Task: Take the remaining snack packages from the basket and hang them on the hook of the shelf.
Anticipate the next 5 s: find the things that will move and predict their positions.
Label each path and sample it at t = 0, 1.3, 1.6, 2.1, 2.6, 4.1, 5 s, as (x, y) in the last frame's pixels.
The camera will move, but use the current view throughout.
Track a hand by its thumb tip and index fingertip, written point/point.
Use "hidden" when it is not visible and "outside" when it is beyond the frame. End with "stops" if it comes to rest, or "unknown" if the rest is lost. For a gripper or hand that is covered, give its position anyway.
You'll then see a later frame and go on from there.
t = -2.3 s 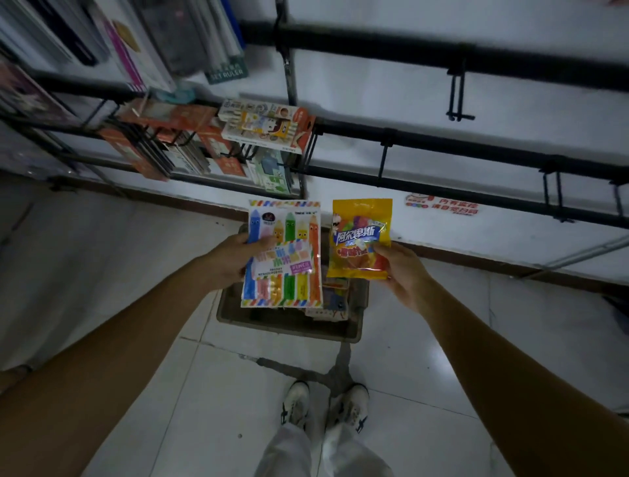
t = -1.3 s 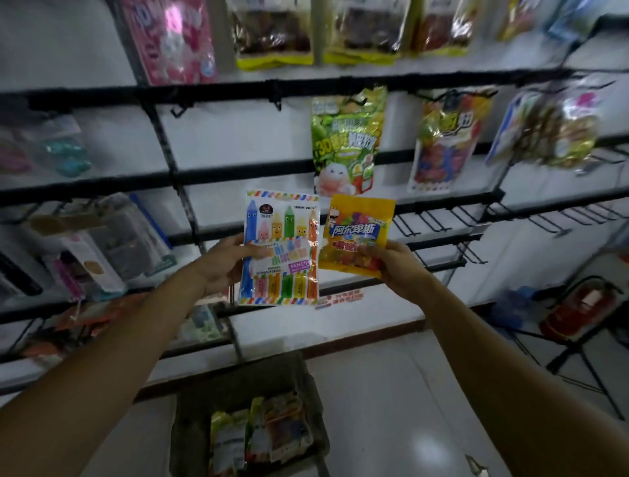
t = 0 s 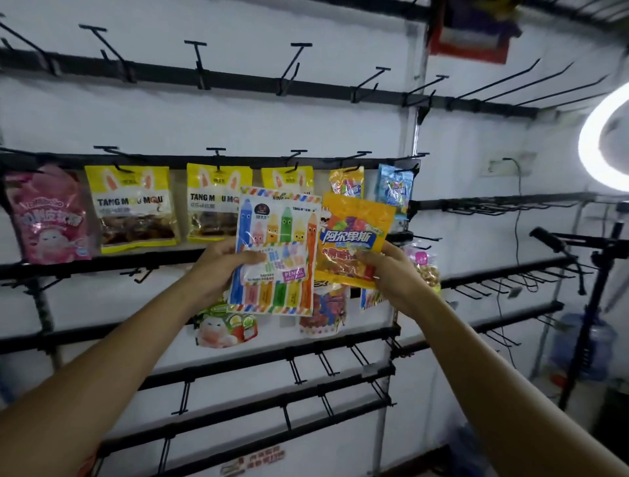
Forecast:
yellow Alpenliebe candy bag: (353, 241) (375, 211) (376, 200) (361, 185) (359, 190) (349, 194) (349, 194)
crayon-print candy pack: (275, 252) (305, 235) (304, 236) (298, 232) (296, 234) (311, 255) (388, 311)
left hand: (264, 257)/(267, 243) (299, 237)/(299, 228) (301, 237)/(298, 227) (293, 235)/(294, 222) (291, 239)/(290, 228) (307, 261)/(303, 252) (379, 314)/(376, 309)
right hand: (357, 254)/(352, 244) (379, 187)/(374, 191) (378, 182)/(382, 187) (368, 156)/(364, 161) (361, 162)/(363, 169) (339, 237)/(335, 242) (399, 278)/(397, 281)

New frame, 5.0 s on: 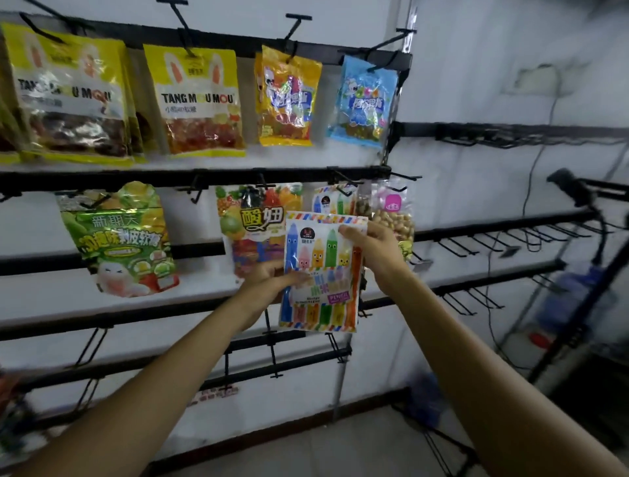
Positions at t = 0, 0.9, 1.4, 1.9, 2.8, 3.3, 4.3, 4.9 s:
crayon-print candy pack: (322, 272) (354, 228) (347, 227) (336, 218) (333, 217) (334, 216) (310, 248) hidden
left hand: (309, 276)/(309, 268) (323, 208)/(320, 213) (319, 215)/(314, 215) (315, 211)/(307, 211) (314, 215)/(311, 216) (310, 222)/(309, 224) outside outside
right hand: (343, 230)/(341, 233) (359, 187)/(361, 190) (348, 188)/(355, 186) (345, 196)/(353, 181) (334, 233)/(346, 202) (328, 242)/(336, 216) outside/(86, 439) outside

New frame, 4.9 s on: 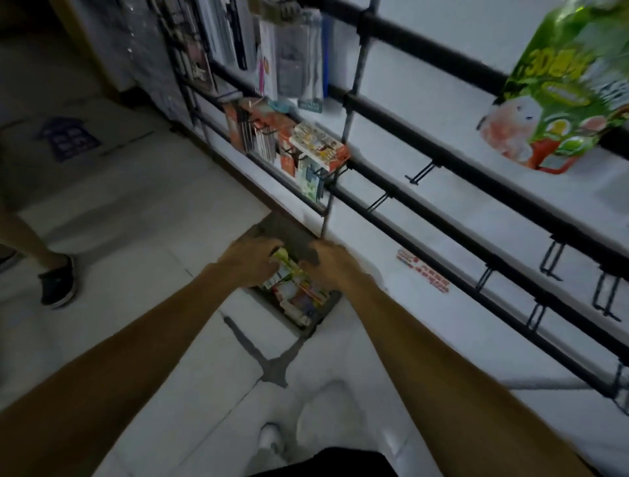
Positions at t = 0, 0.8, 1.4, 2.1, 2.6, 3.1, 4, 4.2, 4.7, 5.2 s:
crayon-print candy pack: (313, 288) (313, 288) (313, 288) (314, 285) (308, 283) (291, 278) (284, 264) (284, 273) (282, 291) (282, 306)
left hand: (277, 260)/(282, 245) (266, 242)/(270, 237) (275, 286)/(280, 281) (294, 291)/(298, 288) (287, 295)/(291, 291) (277, 282)/(279, 280) (272, 263)/(273, 262) (273, 267)/(275, 266) (271, 283)/(279, 278) (273, 296)/(275, 293)
right hand: (299, 263)/(306, 257) (287, 242)/(290, 246) (296, 299)/(300, 296) (308, 296)/(315, 287) (310, 290)/(308, 287) (300, 281)/(297, 277) (295, 272)/(294, 272) (294, 284)/(293, 286) (287, 300)/(284, 305) (287, 319)/(288, 318)

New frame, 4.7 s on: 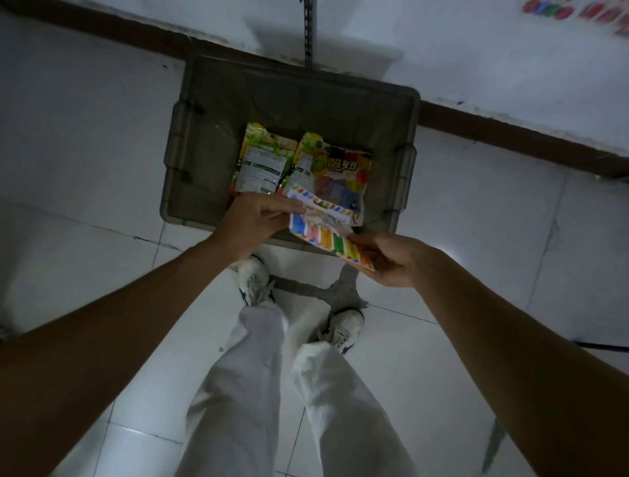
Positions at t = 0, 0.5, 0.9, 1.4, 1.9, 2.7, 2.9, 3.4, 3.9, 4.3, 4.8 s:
crayon-print candy pack: (327, 228) (342, 253) (413, 243) hidden hidden hidden hidden hidden hidden hidden hidden
left hand: (289, 221)/(300, 200) (310, 244)/(306, 232) (360, 245)/(370, 223) unknown
right hand: (343, 238)/(338, 245) (365, 274)/(361, 266) (471, 272)/(467, 263) unknown

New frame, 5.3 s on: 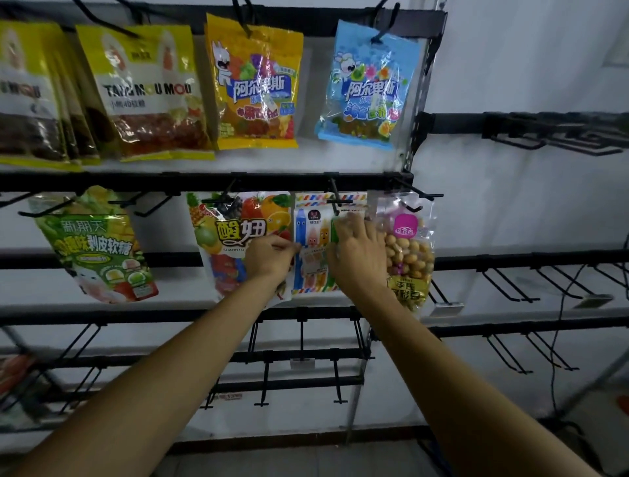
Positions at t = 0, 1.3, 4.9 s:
left hand: (297, 242)/(293, 244) outside unknown
right hand: (331, 243)/(336, 222) outside outside

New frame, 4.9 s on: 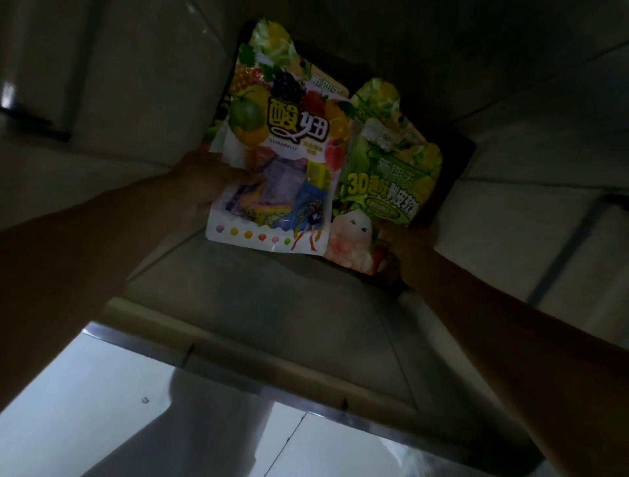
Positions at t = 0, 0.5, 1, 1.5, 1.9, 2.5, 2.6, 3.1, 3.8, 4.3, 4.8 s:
green peelable gummy pouch: (378, 202) (384, 203) (536, 211) hidden hidden hidden hidden hidden hidden hidden hidden
right hand: (372, 219)/(383, 223) (379, 234)/(395, 211) (575, 304)/(600, 245) unknown

